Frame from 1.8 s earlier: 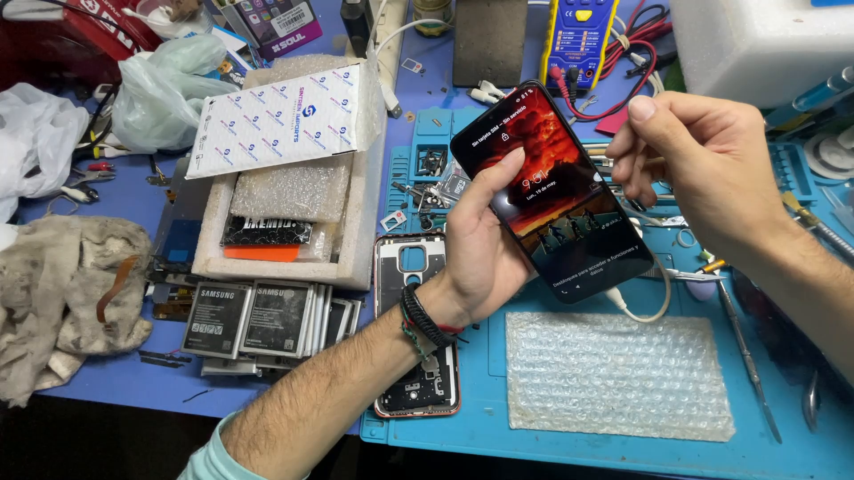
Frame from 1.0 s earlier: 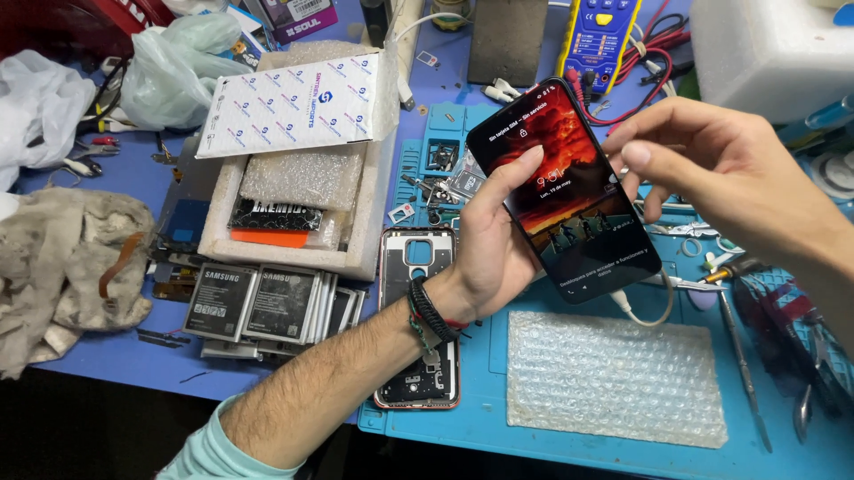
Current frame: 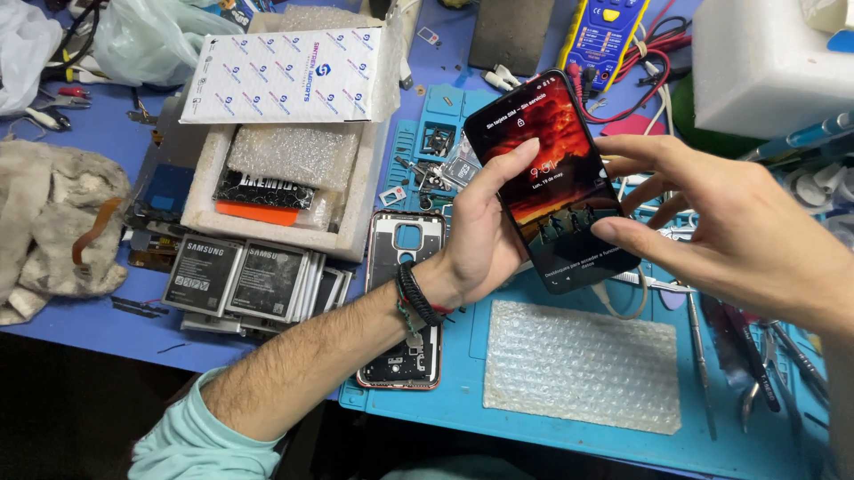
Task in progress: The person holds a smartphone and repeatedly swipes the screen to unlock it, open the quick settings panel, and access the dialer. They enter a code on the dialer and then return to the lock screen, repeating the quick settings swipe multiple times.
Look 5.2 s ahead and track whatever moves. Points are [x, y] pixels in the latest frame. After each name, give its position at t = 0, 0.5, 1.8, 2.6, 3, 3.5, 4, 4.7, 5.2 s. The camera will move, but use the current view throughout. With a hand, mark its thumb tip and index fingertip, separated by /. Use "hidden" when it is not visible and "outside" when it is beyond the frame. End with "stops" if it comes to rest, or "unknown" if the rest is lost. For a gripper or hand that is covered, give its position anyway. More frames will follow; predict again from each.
black smartphone: [554, 181] [544, 172] [538, 165] [537, 171] [530, 175] stops
left hand: [534, 143]/[585, 139] [531, 139]/[572, 138] [523, 137]/[566, 138] [523, 138]/[564, 145] [519, 140]/[555, 146] [517, 140]/[547, 151] [517, 139]/[551, 147] [510, 132]/[547, 144] [486, 123]/[551, 139]
right hand: [607, 238]/[595, 145] [587, 191]/[596, 139] [617, 171]/[615, 143] [629, 189]/[630, 142] [576, 251]/[552, 203] [570, 272]/[543, 232] [631, 273]/[604, 217] [609, 258]/[597, 204] [590, 259]/[578, 209]

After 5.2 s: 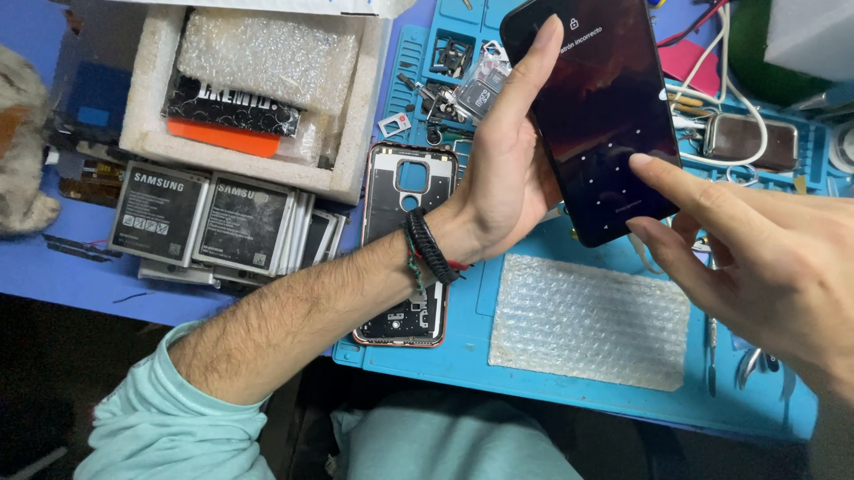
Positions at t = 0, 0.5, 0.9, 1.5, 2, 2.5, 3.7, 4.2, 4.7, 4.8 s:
left hand: [552, 32]/[634, 63] [555, 35]/[627, 67] [556, 39]/[631, 62] [557, 38]/[623, 53] [557, 35]/[627, 66] [557, 39]/[627, 66] [562, 39]/[627, 59] [554, 32]/[623, 56] [551, 39]/[619, 48] [551, 40]/[617, 43]
right hand: [638, 220]/[635, 159] [632, 217]/[635, 146] [601, 227]/[605, 157] [612, 260]/[597, 200] [677, 250]/[679, 168] [637, 252]/[626, 189] [627, 205]/[638, 125] [672, 252]/[679, 171] [660, 260]/[643, 221] [633, 263]/[616, 220]

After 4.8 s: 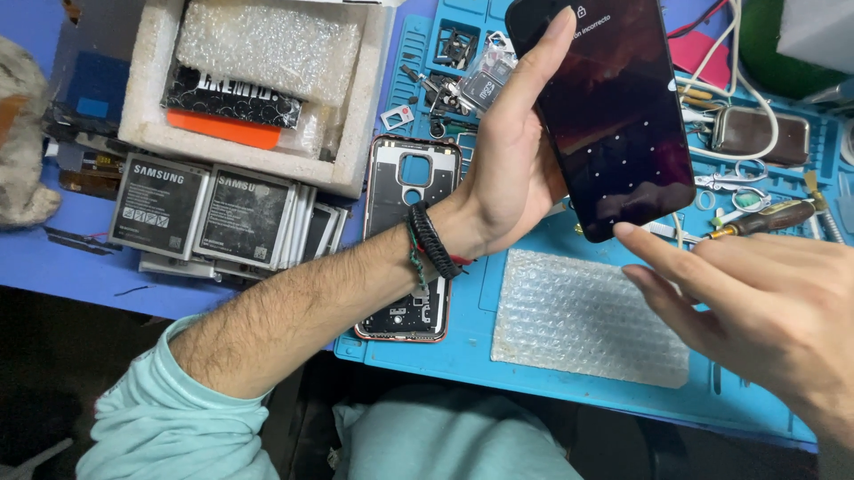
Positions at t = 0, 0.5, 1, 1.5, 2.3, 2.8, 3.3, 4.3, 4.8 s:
left hand: [559, 32]/[628, 35] [553, 25]/[633, 46] [554, 25]/[638, 25] [544, 18]/[645, 51] [508, 14]/[656, 48] [522, 18]/[658, 62] [515, 20]/[651, 40] [510, 15]/[642, 26] [488, 17]/[643, 65]
right hand: [639, 261]/[623, 217] [626, 265]/[612, 226] [626, 266]/[615, 226] [637, 192]/[655, 114] [596, 162]/[615, 57] [606, 165]/[630, 76] [593, 130]/[623, 32] [540, 147]/[575, 22] [540, 187]/[554, 61]

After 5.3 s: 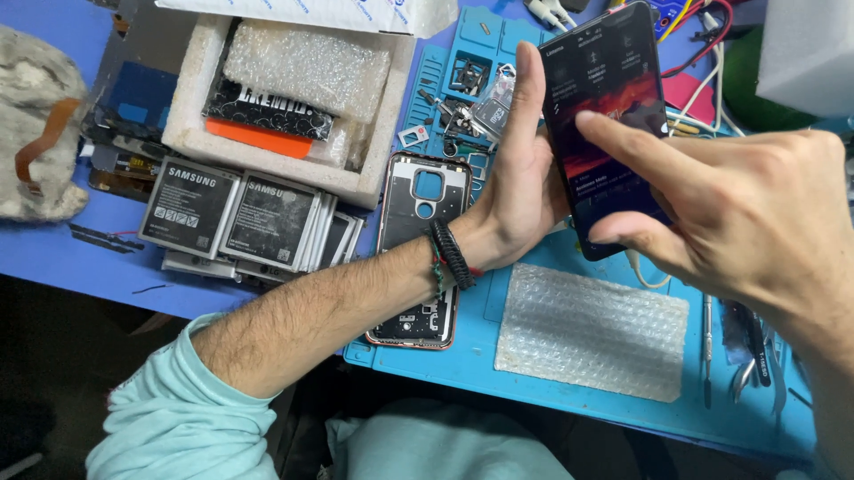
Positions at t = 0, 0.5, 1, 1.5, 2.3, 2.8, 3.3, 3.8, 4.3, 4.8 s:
left hand: [518, 52]/[655, 90] [527, 57]/[657, 108] [521, 55]/[649, 105] [527, 57]/[648, 110] [518, 52]/[647, 94] [521, 52]/[640, 68] [520, 54]/[637, 86] [520, 49]/[640, 80] [529, 54]/[646, 107] [525, 54]/[637, 117]
right hand: [591, 244]/[586, 115] [614, 210]/[618, 80] [642, 211]/[643, 98] [646, 196]/[659, 82] [603, 230]/[614, 122] [584, 279]/[583, 179] [589, 276]/[590, 179] [600, 296]/[591, 190] [655, 257]/[660, 158] [664, 257]/[676, 160]

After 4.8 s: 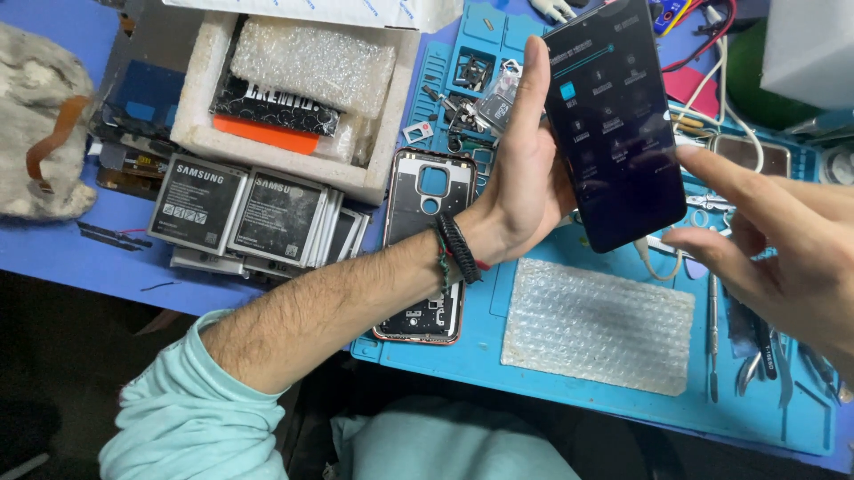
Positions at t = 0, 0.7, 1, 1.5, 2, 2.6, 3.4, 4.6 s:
left hand: [531, 47]/[642, 109] [538, 47]/[657, 69] [535, 46]/[653, 76] [533, 45]/[650, 89] [539, 45]/[646, 71] stops
right hand: [670, 249]/[680, 152] [599, 133]/[620, 17] [605, 177]/[618, 69] [648, 200]/[666, 125] [603, 145]/[628, 53] [667, 190]/[694, 93] [607, 139]/[633, 51] [651, 272]/[646, 214]

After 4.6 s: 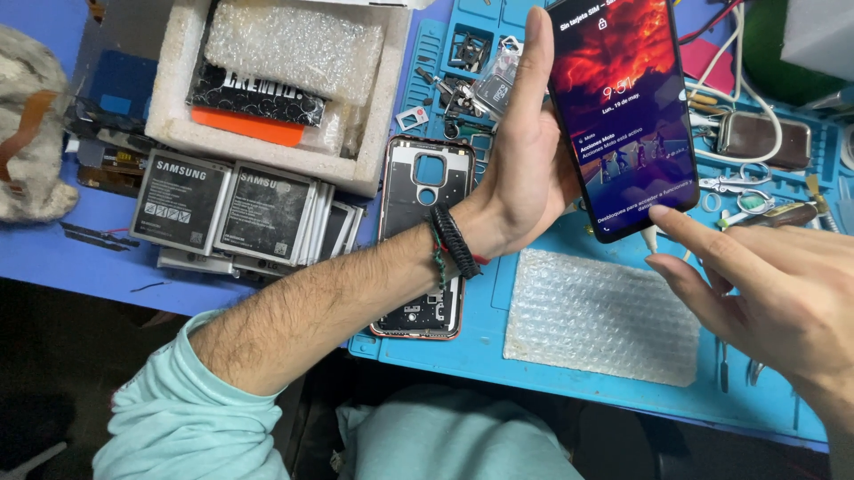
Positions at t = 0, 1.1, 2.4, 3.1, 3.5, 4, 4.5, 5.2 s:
left hand: [533, 23]/[660, 48] [529, 25]/[659, 49] [531, 18]/[661, 50] [534, 16]/[654, 28] [526, 23]/[653, 37] [523, 20]/[638, 12] [525, 20]/[648, 30] [523, 19]/[646, 40]
right hand: [658, 263]/[654, 201] [665, 235]/[672, 166] [637, 218]/[646, 150] [603, 219]/[606, 152] [604, 230]/[604, 158] [600, 238]/[601, 171] [649, 248]/[641, 184] [658, 257]/[652, 179]

